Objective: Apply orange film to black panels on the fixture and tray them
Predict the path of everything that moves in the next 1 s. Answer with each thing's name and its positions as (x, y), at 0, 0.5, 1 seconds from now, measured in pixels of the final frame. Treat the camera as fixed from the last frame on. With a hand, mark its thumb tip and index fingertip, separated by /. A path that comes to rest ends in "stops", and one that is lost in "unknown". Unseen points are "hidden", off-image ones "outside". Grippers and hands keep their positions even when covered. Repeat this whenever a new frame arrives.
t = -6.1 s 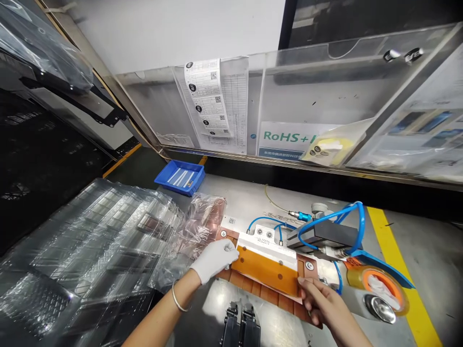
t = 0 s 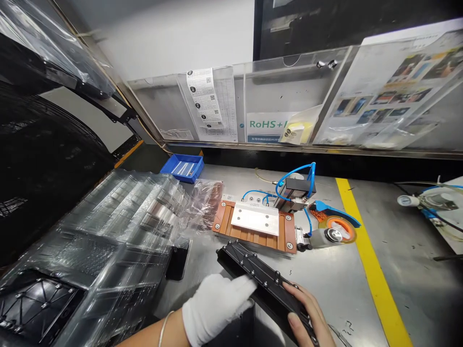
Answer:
left hand: (250, 300)/(256, 284) (221, 269)/(234, 263) (246, 300)/(248, 302)

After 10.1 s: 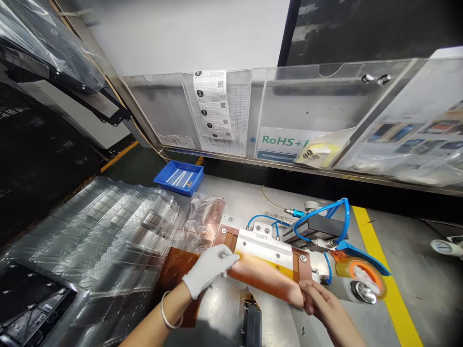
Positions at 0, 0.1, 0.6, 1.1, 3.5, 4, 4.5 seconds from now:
black panel: (252, 324) (252, 324) (252, 324) (252, 324) (256, 258) (257, 254) (258, 250)
orange film sheet: (266, 278) (267, 272) (265, 261) (265, 259) (272, 257) hidden hidden
left hand: (240, 257)/(231, 265) (240, 252)/(232, 259) (239, 244)/(231, 248) (240, 243)/(232, 246) (254, 296)/(256, 284) unknown
right hand: (298, 280)/(304, 301) (295, 272)/(304, 294) (290, 260)/(296, 278) unknown

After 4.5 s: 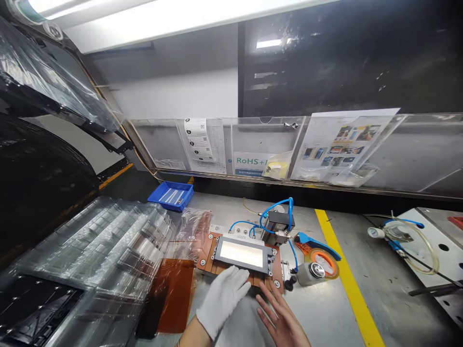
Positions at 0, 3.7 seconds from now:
black panel: (242, 254) outside
left hand: (232, 270)/(237, 268) (225, 316)/(230, 323)
right hand: (276, 298)/(270, 285) (233, 346)/(219, 338)

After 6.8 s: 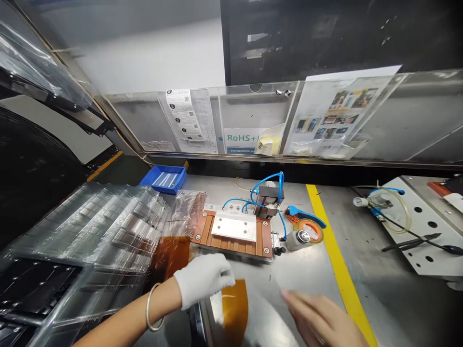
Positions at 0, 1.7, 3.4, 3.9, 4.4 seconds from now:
black panel: (200, 325) (200, 325) (235, 262) (237, 245) (238, 230)
orange film sheet: (234, 310) (234, 227) (233, 232) hidden hidden
left hand: (233, 286)/(229, 287) (212, 225)/(208, 228) (224, 269)/(225, 259) unknown

